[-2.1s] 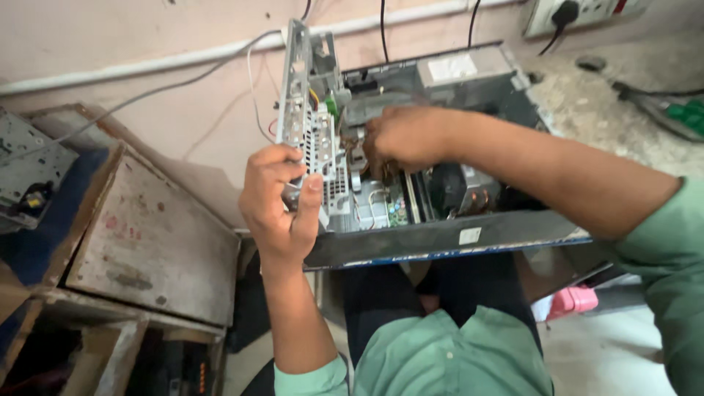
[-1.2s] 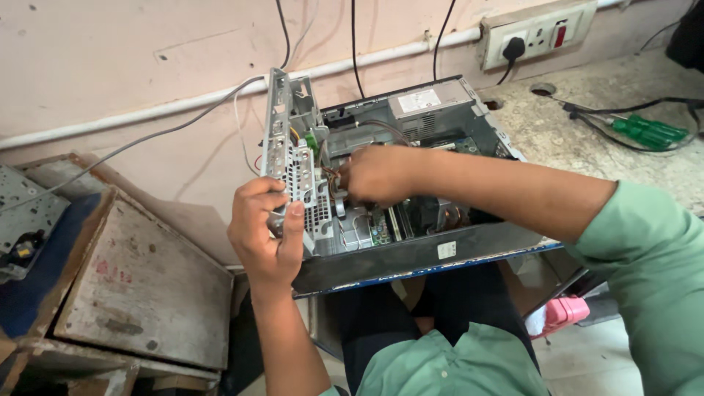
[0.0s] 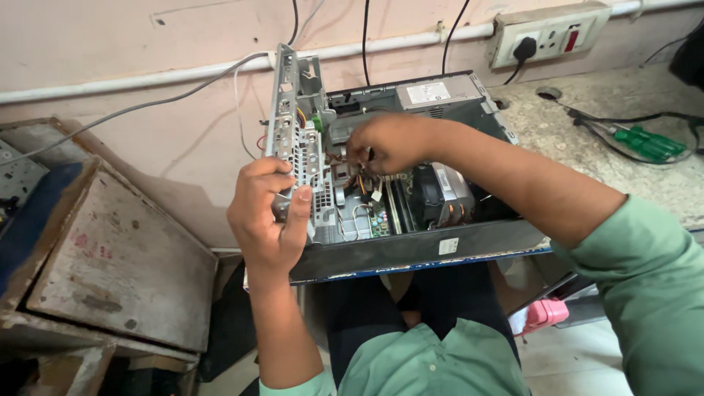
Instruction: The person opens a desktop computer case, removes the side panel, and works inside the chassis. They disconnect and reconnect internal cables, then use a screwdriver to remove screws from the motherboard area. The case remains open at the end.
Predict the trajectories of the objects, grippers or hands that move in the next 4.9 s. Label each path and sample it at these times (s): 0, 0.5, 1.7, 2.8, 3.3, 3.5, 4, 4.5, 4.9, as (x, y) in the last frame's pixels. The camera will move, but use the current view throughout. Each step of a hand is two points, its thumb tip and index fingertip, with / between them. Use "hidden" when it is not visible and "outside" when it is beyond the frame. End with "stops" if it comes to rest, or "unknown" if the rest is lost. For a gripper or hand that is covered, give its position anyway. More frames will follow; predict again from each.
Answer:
bundle of internal power cables: (361, 176) (362, 176) (360, 179) (369, 165) (360, 162) (356, 165) (353, 165) (357, 162) (359, 147)
right hand: (378, 170)/(360, 171) (382, 174)/(365, 183) (374, 181)/(357, 189) (399, 144)/(384, 142) (391, 156)/(395, 151) (388, 170)/(388, 157) (372, 147)/(369, 138) (364, 141)/(363, 132) (411, 126)/(412, 115)

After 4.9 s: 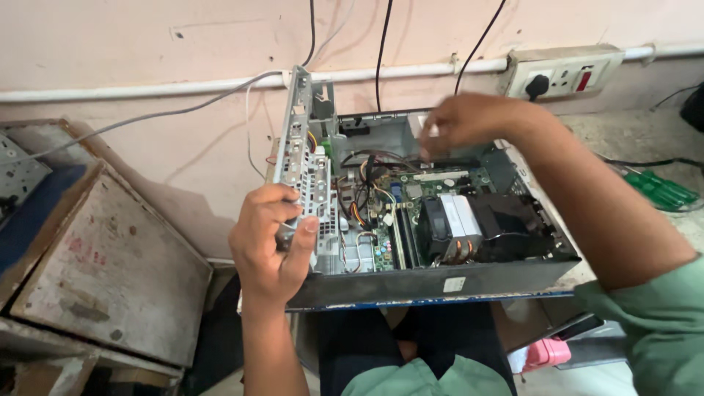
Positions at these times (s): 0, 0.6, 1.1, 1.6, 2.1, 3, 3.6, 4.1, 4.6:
bundle of internal power cables: (368, 178) (365, 187) (368, 186) (366, 183) (360, 191) (367, 187) (366, 182) (366, 178) (363, 172)
right hand: (420, 156)/(422, 144) (390, 225)/(373, 211) (372, 241)/(375, 234) (373, 244)/(371, 241) (371, 226)/(372, 219) (377, 171)/(378, 163) (378, 166)/(380, 164) (382, 185)/(379, 175) (370, 167)/(380, 148)

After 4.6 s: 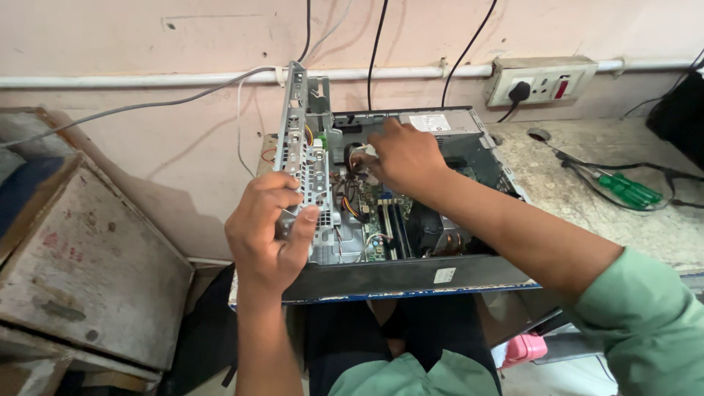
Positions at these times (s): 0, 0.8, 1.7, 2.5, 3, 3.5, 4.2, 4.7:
bundle of internal power cables: (356, 167) (366, 160) (364, 149) (368, 157) (372, 154) (377, 162) (375, 172) (378, 168)
left hand: (315, 199)/(297, 199) (363, 214)/(368, 174) (334, 175)/(320, 149) (352, 166)/(347, 164) (355, 163)/(350, 161) (373, 209)/(392, 178) (367, 233)/(375, 203) (382, 219)/(379, 209)
right hand: (361, 164)/(371, 146) (377, 147)/(373, 137) (384, 151)/(372, 140) (387, 155)/(388, 143) (388, 162)/(388, 148) (401, 190)/(397, 180) (409, 194)/(404, 195) (483, 127)/(477, 128)

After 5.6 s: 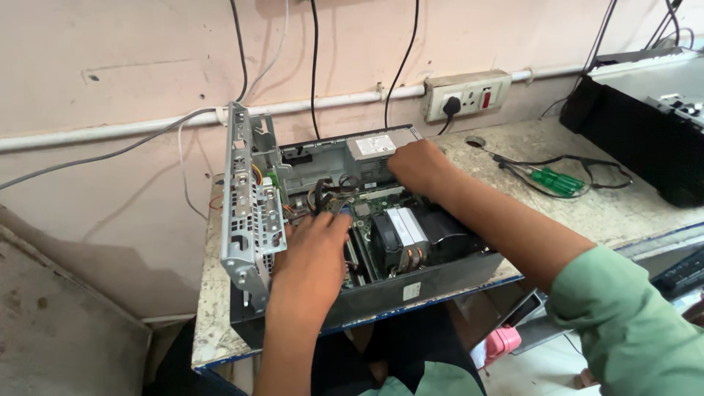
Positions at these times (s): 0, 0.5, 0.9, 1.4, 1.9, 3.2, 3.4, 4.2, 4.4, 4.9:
green-handled screwdriver: (558, 177) (558, 177) (558, 177) (558, 177) (558, 177) (558, 177) hidden hidden hidden (528, 167)
loose black data cable: (572, 157) (572, 157) (572, 157) (572, 157) (572, 157) (572, 157) (572, 157) (603, 162) (595, 162) (590, 159)
left hand: (341, 240)/(345, 230) (348, 236)/(343, 226) (348, 238)/(340, 227) (350, 237)/(339, 227) (350, 236)/(340, 224) (345, 243)/(334, 233) (343, 246)/(333, 231) (319, 243)/(329, 213) (322, 240)/(330, 217) (341, 230)/(334, 223)
right hand: (403, 170)/(404, 171) (399, 175)/(402, 177) (396, 171)/(399, 173) (395, 181)/(400, 182) (397, 179)/(406, 183) (483, 140)/(491, 141) (535, 163)/(536, 165) (529, 169)/(541, 158) (536, 164)/(542, 154) (514, 174)/(537, 171)

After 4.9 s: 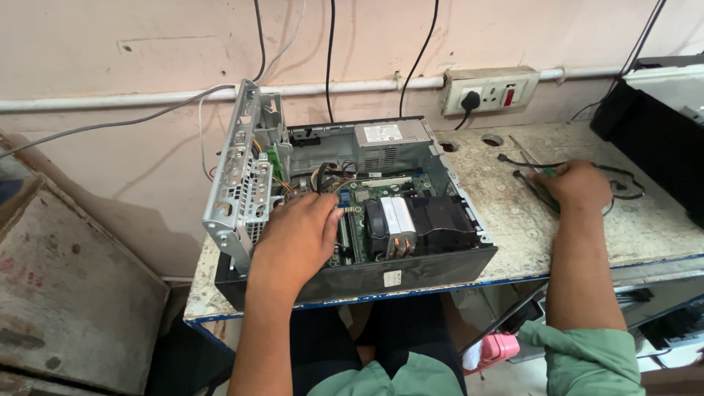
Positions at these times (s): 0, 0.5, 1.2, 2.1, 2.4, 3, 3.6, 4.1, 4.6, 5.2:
open desktop computer case: (361, 215) (361, 215) (361, 215) (361, 215) (361, 215) (361, 215) (361, 215) (357, 217) (333, 229) (335, 228)
perforated metal drive cage: (244, 174) (244, 174) (244, 174) (244, 174) (244, 174) (244, 174) (244, 174) (239, 171) (218, 175) (215, 175)
black plastic fan shroud: (444, 222) (444, 222) (451, 190) (479, 198) stops
green-handled screwdriver: (548, 172) (559, 157) (581, 172) (581, 172) (581, 172) (577, 166) (599, 103) (495, 61) (425, 118) (419, 118)
loose black data cable: (605, 168) (554, 160) stops
left hand: (336, 213)/(331, 206) (346, 222)/(332, 215) (350, 219)/(333, 217) (346, 228)/(332, 215) (347, 227)/(333, 216) (352, 223)/(338, 216) (347, 243)/(339, 234) (331, 252)/(324, 231) (312, 254)/(302, 231) (316, 246)/(305, 223)
right hand: (532, 178)/(559, 178) (530, 152)/(550, 149) (461, 223)/(447, 142) (586, 187)/(595, 186) (577, 189)/(598, 179) (582, 183)/(592, 152) (614, 113)/(619, 103) (509, 51)/(520, 18) (433, 122)/(427, 85) (438, 118)/(424, 83)

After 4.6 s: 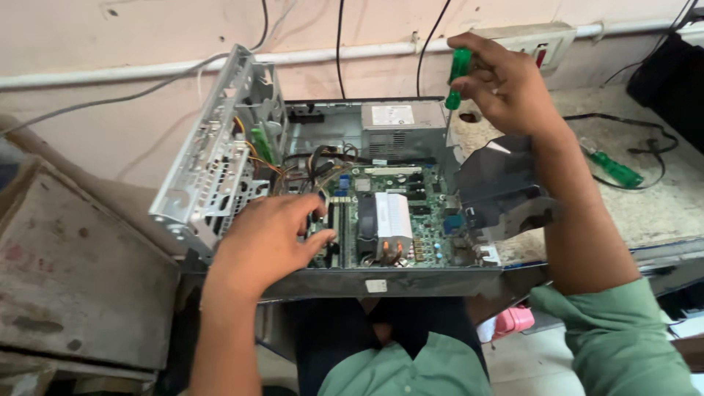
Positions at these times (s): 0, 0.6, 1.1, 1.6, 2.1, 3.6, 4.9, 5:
green-handled screwdriver: (456, 82) (450, 82) (449, 82) (450, 85) (530, 15) (638, 18) (454, 58) (458, 58)
left hand: (329, 237)/(317, 213) (333, 229)/(319, 204) (334, 229)/(320, 203) (334, 227)/(320, 201) (336, 224)/(321, 198) (335, 227)/(320, 200) (440, 134)/(437, 124) (442, 130)/(441, 121)
right hand: (460, 87)/(455, 43) (466, 83)/(453, 40) (447, 85)/(449, 45) (461, 66)/(449, 52) (539, 19)/outside (613, 19)/outside (451, 61)/(462, 34) (455, 60)/(469, 33)

